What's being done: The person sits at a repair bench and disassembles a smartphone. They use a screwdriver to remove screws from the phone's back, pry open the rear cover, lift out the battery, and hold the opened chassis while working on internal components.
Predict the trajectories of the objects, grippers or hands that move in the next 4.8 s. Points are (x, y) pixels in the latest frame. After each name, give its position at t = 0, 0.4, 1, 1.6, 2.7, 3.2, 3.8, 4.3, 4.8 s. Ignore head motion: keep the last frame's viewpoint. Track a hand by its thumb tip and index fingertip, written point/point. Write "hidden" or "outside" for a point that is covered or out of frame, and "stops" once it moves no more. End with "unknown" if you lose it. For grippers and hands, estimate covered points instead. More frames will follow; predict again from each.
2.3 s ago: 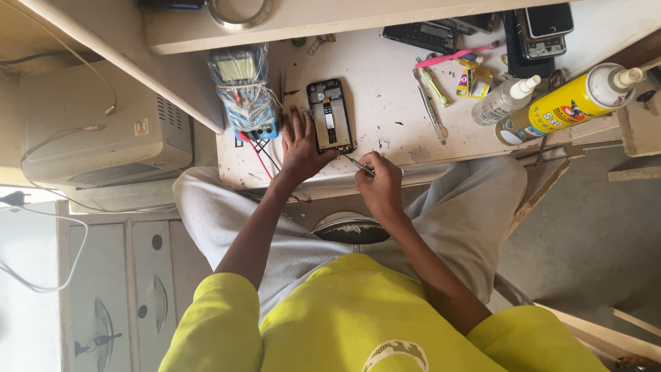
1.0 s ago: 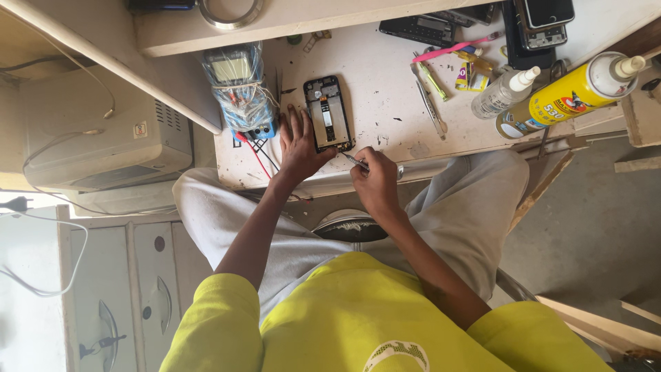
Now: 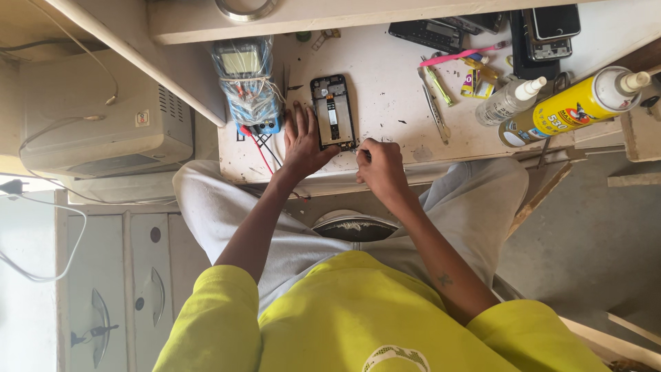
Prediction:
right hand: (357, 154)/(358, 157) (358, 153)/(360, 156) (356, 155)/(359, 156) (356, 156)/(359, 156) (359, 153)/(361, 148) (358, 141)/(358, 145) (361, 144)/(362, 149) (361, 142)/(362, 144) (359, 142)/(361, 144)

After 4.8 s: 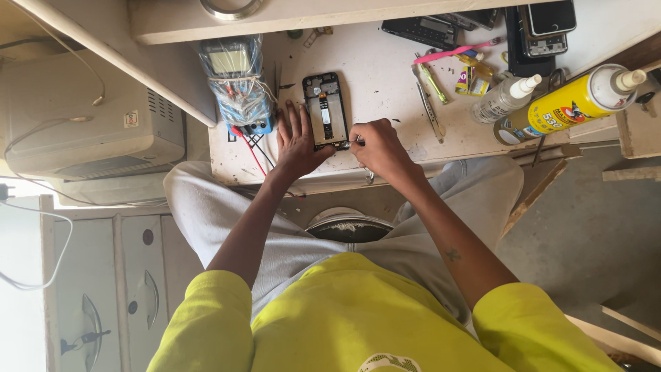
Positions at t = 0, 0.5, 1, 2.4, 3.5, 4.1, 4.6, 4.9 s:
right hand: (352, 143)/(354, 145) (352, 144)/(353, 145) (352, 144)/(354, 144) (348, 140)/(355, 145) (335, 134)/(331, 131) (336, 140)/(340, 138) (337, 141)/(335, 135) (332, 143)/(322, 129)

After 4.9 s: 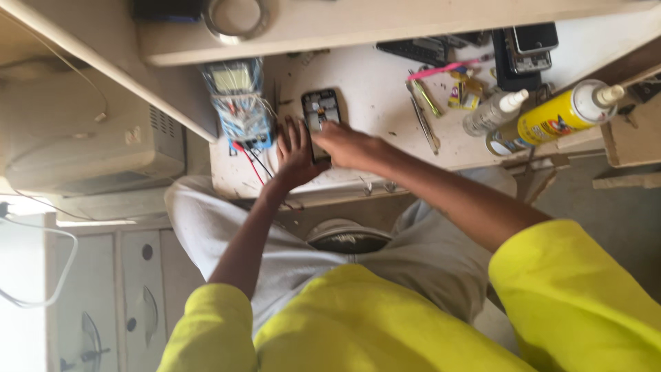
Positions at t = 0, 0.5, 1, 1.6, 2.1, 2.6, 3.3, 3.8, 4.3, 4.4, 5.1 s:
slim metal screwdriver tool: hidden hidden hidden hidden hidden hidden hidden hidden (349, 134) (360, 128) (380, 161)
left hand: (336, 164)/(301, 115) (333, 167)/(300, 119) (332, 166)/(300, 119) (330, 165)/(300, 119) (331, 166)/(299, 119) (332, 166)/(299, 120) (329, 165)/(299, 118) (330, 164)/(300, 118) (332, 163)/(298, 115) (331, 162)/(299, 115) (290, 123)/(295, 95)
right hand: (330, 156)/(320, 142) (334, 159)/(317, 138) (337, 148)/(321, 131) (330, 156)/(327, 153) (330, 155)/(331, 148) (343, 156)/(337, 152) (335, 156)/(334, 152) (336, 161)/(331, 157) (343, 140)/(347, 144) (355, 139)/(353, 130) (376, 185)/(378, 164)

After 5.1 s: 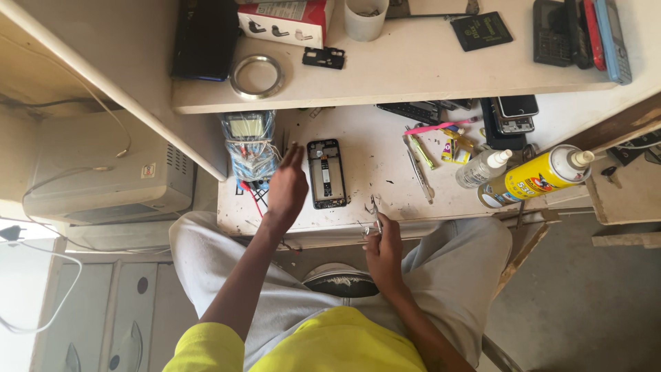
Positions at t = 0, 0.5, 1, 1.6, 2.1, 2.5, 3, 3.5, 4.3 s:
black opened smartphone: (326, 174) (326, 174) (325, 169) (308, 165) (331, 213) (348, 233) (349, 229) (360, 227) (353, 208)
slim metal screwdriver tool: (376, 214) (377, 210) (376, 209) (367, 212) (351, 192) (297, 198) (297, 198) (303, 173) (310, 172)
left hand: (295, 171)/(301, 147) (293, 152)/(291, 148) (354, 186)/(326, 152) (303, 165)/(303, 154) (324, 216)/(326, 204) (349, 242)/(346, 218) (341, 227)/(339, 212) (304, 196)/(302, 187) (364, 229)/(337, 194)
right hand: (374, 235)/(376, 215) (376, 231)/(376, 209) (377, 229)/(375, 209) (371, 228)/(370, 212) (372, 195)/(370, 187) (366, 194)/(360, 197) (375, 190)/(371, 194) (394, 199)/(389, 203) (378, 189)/(373, 192)

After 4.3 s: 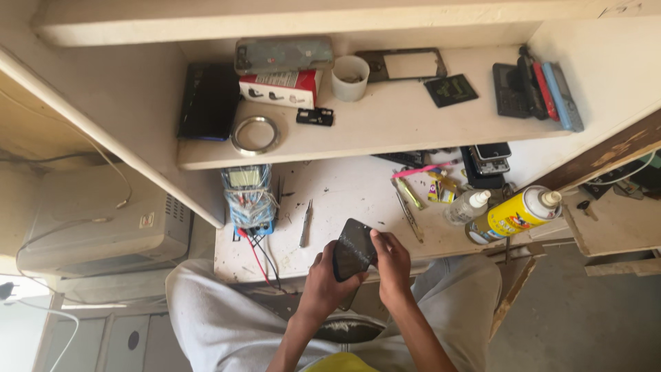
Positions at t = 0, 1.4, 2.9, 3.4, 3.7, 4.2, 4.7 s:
black opened smartphone: (352, 254) (346, 234) (342, 227) stops
left hand: (364, 275)/(336, 241) (355, 260)/(323, 220) (345, 253)/(320, 215) (346, 256)/(325, 216) (347, 256)/(324, 216) (349, 253)/(323, 216) (348, 250)/(322, 215)
right hand: (375, 234)/(370, 237) (366, 222)/(362, 226) (366, 222)/(365, 215) (368, 226)/(367, 221) (370, 225)/(368, 220) (367, 229)/(367, 219) (363, 232)/(366, 219)

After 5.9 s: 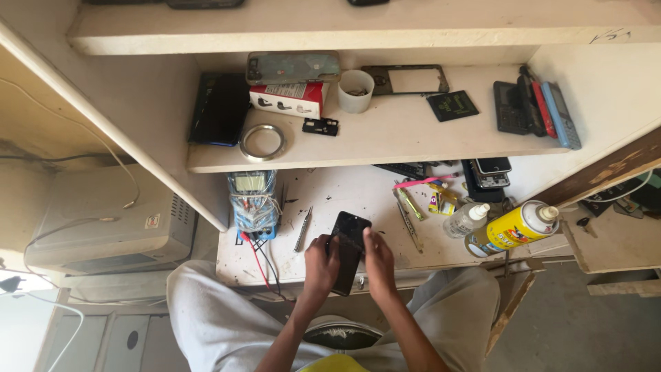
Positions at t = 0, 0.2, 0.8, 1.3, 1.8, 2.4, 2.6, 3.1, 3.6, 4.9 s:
black opened smartphone: (347, 252) (348, 255) (348, 261) (341, 259) (350, 246) (351, 240) (348, 238) (343, 240) (348, 239) (352, 243)
left hand: (335, 238)/(333, 242) (338, 241)/(335, 246) (337, 249)/(333, 250) (327, 245)/(326, 252) (341, 239)/(340, 246) (343, 240)/(349, 236) (341, 239)/(342, 235) (340, 237)/(339, 237) (337, 230)/(340, 231) (340, 229)/(340, 227)
right hand: (369, 233)/(361, 237) (371, 226)/(364, 234) (369, 231)/(363, 232) (363, 236)/(368, 230) (340, 265)/(359, 236) (342, 255)/(357, 231) (342, 255)/(356, 231) (344, 262)/(346, 235) (343, 266)/(352, 234) (353, 263)/(354, 242)

